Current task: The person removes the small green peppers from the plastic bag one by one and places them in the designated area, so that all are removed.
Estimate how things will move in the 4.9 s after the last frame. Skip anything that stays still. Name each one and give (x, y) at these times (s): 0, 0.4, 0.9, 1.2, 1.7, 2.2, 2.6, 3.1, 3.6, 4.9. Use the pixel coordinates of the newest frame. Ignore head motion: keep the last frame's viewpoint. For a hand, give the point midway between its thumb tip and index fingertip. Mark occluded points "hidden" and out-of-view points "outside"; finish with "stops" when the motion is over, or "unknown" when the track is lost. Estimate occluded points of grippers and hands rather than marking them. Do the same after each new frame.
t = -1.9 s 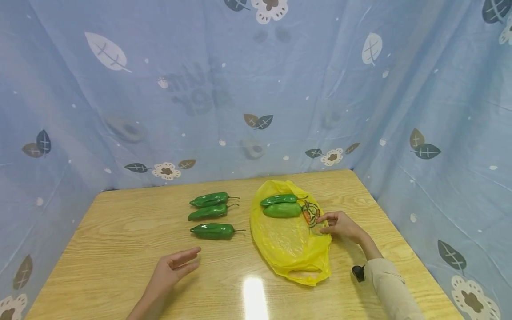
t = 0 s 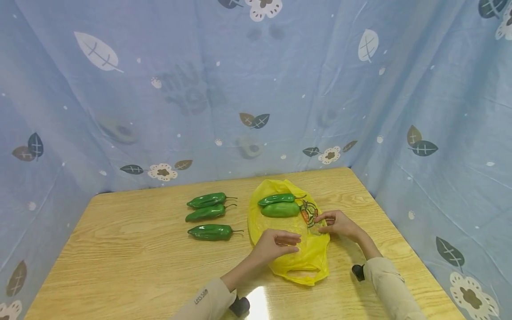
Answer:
light green pepper: (281, 210) (281, 210) (281, 210) (284, 210) (284, 209) (284, 210) (284, 212) (284, 212) (284, 212) (288, 218)
left hand: (301, 244) (298, 223) (289, 203) (289, 206) (284, 208) (283, 209) (282, 213) (280, 215) (284, 212) (286, 216)

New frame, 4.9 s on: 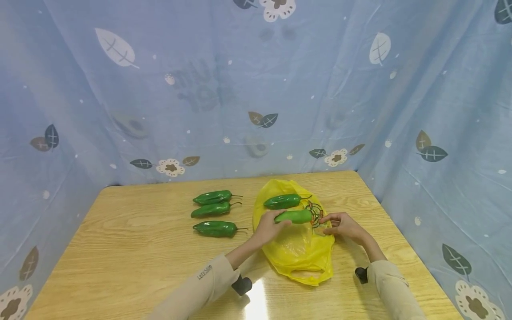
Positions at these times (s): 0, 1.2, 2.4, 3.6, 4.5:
light green pepper: (294, 217) (262, 262) (202, 272) (148, 214) (155, 210)
left hand: (291, 215) (256, 263) (195, 270) (141, 217) (149, 212)

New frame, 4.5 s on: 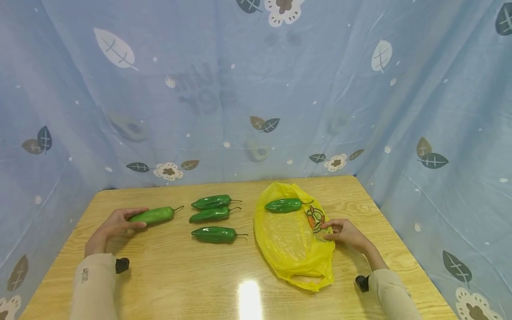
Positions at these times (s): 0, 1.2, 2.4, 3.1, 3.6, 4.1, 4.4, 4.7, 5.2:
left hand: (146, 217) (127, 212) (201, 230) (272, 253) (288, 236) (286, 206) (284, 205) (282, 205) (286, 208)

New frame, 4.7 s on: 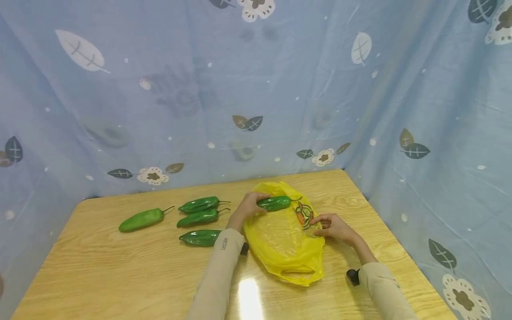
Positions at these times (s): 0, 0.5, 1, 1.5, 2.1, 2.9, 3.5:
glossy dark green pepper: (274, 204) (278, 203) (278, 209) (271, 254) (263, 300) (199, 317) (139, 263)
left hand: (271, 204) (274, 206) (274, 212) (265, 256) (257, 301) (193, 318) (129, 268)

